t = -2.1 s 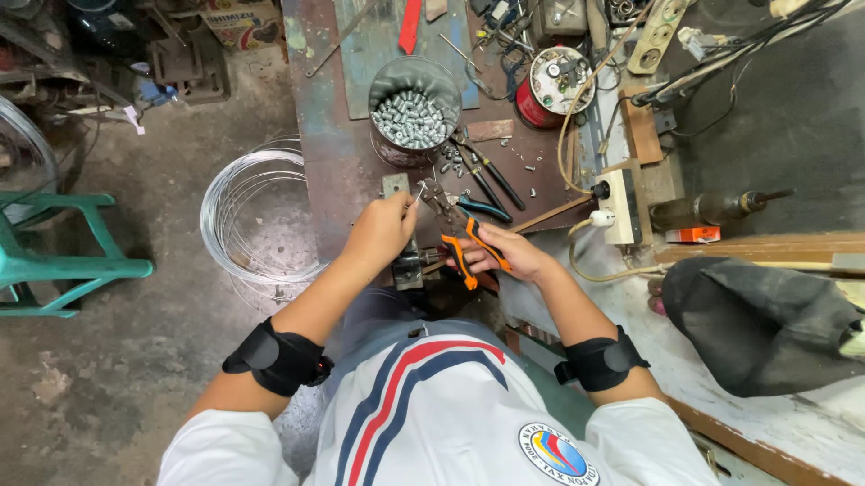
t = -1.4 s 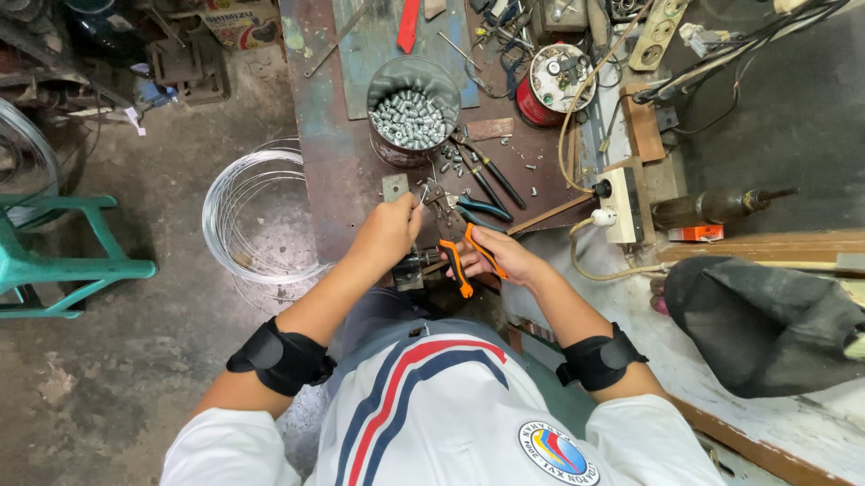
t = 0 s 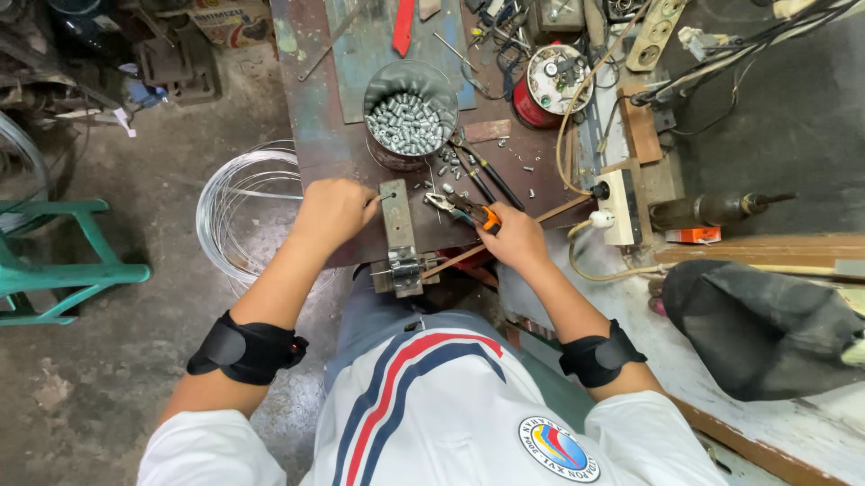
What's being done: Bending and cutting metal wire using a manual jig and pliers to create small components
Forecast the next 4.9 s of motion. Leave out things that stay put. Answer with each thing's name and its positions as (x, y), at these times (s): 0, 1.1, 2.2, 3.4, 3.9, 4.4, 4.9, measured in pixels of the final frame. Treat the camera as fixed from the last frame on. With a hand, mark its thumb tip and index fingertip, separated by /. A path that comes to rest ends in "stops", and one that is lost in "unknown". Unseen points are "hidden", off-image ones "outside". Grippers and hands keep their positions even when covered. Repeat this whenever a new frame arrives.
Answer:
orange-handled pliers: (465, 213) (451, 216) (501, 219) stops
blue-handled pliers: (469, 207) hidden (452, 213) (448, 204) (440, 209) (438, 213) (434, 213)
length of thin metal wire: (297, 198) (311, 174) (305, 172) (304, 170) (309, 169) stops
small coiled wire piece: hidden hidden (396, 189) (411, 171) (413, 179) (415, 185) (414, 187)
left hand: (378, 203)/(367, 206) (405, 215)/(407, 198) (396, 194)/(400, 182) (409, 176)/(406, 167) (410, 185)/(405, 178) (413, 189)/(410, 181) (414, 192)/(411, 184)
right hand: (478, 225)/(488, 214) (481, 220)/(473, 191) (460, 241)/(470, 219) (464, 204)/(439, 203) (458, 205)/(433, 203) (458, 206)/(433, 214) (452, 210)/(433, 216)

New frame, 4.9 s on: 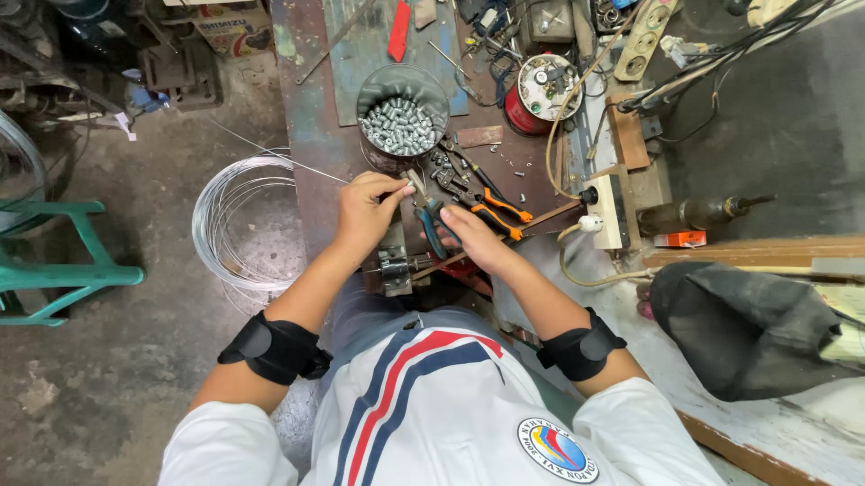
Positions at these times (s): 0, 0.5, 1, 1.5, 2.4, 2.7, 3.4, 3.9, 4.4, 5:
blue-handled pliers: (428, 211) (431, 212) (433, 217) (438, 216) (450, 201) (442, 209) (448, 219) stops
length of thin metal wire: (311, 167) (311, 169) (314, 168) (310, 166) (297, 167) (295, 158) (307, 172) (291, 166) (361, 199) (364, 262)
small coiled wire piece: (409, 185) (410, 188) (410, 193) (414, 188) (389, 182) (386, 176) (417, 196) (431, 143) hidden hidden
left hand: (409, 190)/(406, 182) (409, 194)/(406, 185) (407, 202)/(407, 192) (412, 194)/(408, 185) (386, 190)/(383, 177) (384, 181)/(380, 171) (413, 203)/(410, 191) (373, 202)/(370, 192) (361, 201)/(345, 200) (367, 269)/(363, 278)
right hand: (447, 210)/(428, 217) (445, 211)/(427, 220) (447, 214)/(428, 224) (453, 212)/(431, 215) (457, 212)/(456, 215) (453, 220)/(456, 204) (426, 200)/(420, 190) (429, 148)/(433, 135) (429, 254)/(428, 247) (424, 243)/(424, 238)

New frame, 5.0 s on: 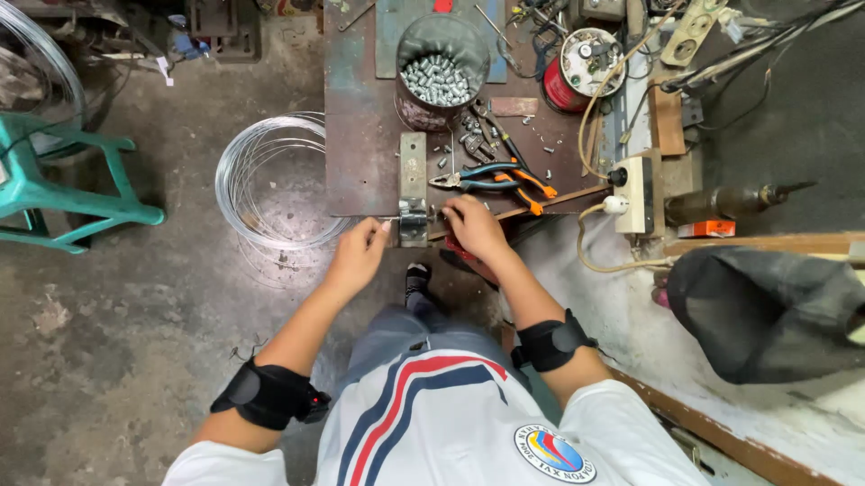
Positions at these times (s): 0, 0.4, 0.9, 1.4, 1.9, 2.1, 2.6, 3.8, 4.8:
length of thin metal wire: (384, 220) (395, 216) (397, 210) (390, 207) (394, 203) (392, 204) (395, 206) (396, 213) (398, 212)
metal jig crank handle: (438, 213) (444, 187) (444, 188) (440, 186) (439, 225) (437, 246) (441, 210) (442, 230) (439, 198)
left hand: (386, 226)/(380, 236) (399, 222)/(398, 231) (403, 219)/(404, 227) (402, 215)/(402, 225) (402, 211)/(401, 221) (400, 211)/(401, 218) (402, 211)/(399, 223) (399, 221)/(403, 225) (400, 218)/(405, 216)
right hand: (445, 211)/(445, 206) (452, 182)/(452, 176) (453, 178)/(451, 167) (449, 177)/(448, 168) (445, 220)/(445, 215) (443, 250)/(449, 250) (457, 208)/(462, 204) (450, 243)/(444, 233) (454, 191)/(440, 172)

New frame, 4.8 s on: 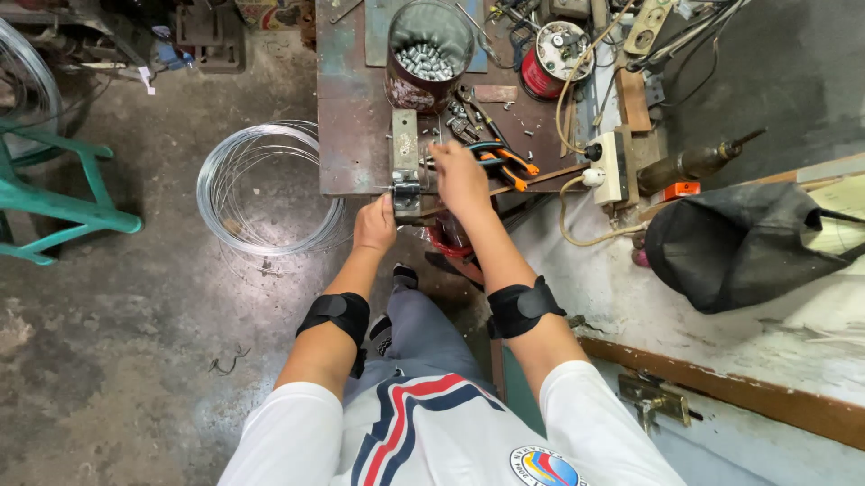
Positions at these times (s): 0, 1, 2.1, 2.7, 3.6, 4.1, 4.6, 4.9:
metal jig crank handle: (427, 166) (428, 160) (428, 178) (429, 152) (427, 203) (428, 163) (436, 197) (433, 193)
right hand: (440, 163)/(428, 144) (442, 162)/(432, 138) (438, 192)/(433, 175) (433, 155)/(435, 148) (437, 206)/(434, 192) (433, 163)/(431, 152) (446, 205)/(445, 198) (443, 194)/(438, 183)

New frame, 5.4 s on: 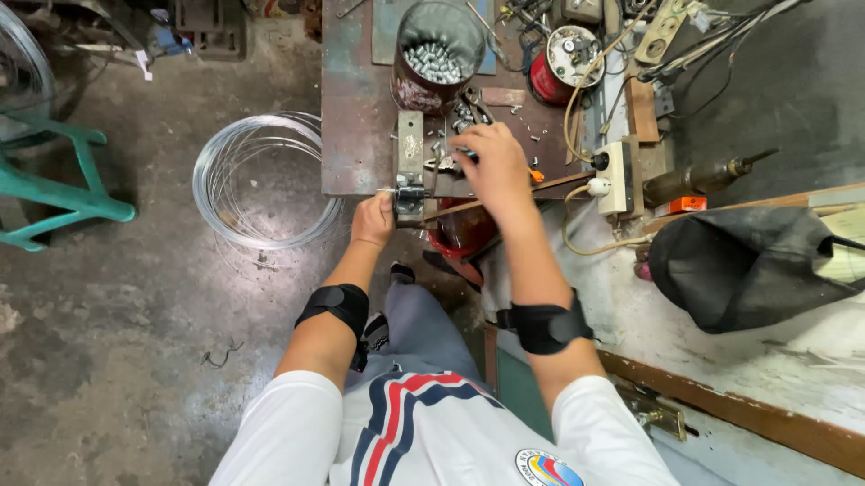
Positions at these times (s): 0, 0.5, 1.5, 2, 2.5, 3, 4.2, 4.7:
metal jig crank handle: (439, 158) (437, 217) (439, 153) (430, 206) (438, 183) (429, 216) (434, 153) (435, 215)
right hand: (456, 164)/(449, 152) (455, 229)/(450, 221) (454, 156)/(447, 142) (434, 225)/(434, 197) (461, 186)/(449, 175) (436, 236)/(433, 219) (441, 159)/(437, 150) (452, 227)/(448, 217)

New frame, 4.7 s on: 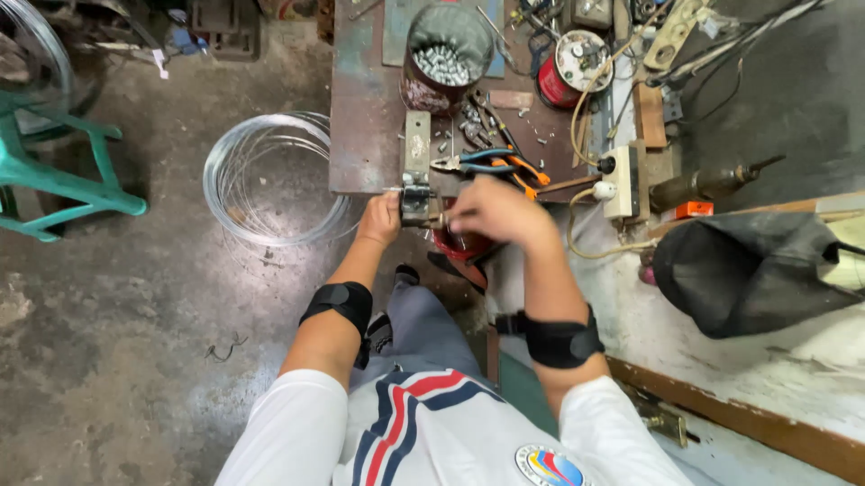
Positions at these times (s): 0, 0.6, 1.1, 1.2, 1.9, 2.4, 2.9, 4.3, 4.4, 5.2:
metal jig crank handle: (442, 216) (436, 229) (439, 213) (436, 229) (438, 218) (436, 207) (436, 175) (439, 196) (438, 206) (435, 217)
right hand: (458, 229)/(455, 218) (451, 244)/(450, 238) (443, 224)/(443, 214) (448, 242)/(451, 234) (455, 235)/(448, 224) (447, 228)/(441, 217) (447, 181)/(445, 169) (453, 192)/(453, 192) (448, 210)/(448, 208) (449, 225)/(449, 225)

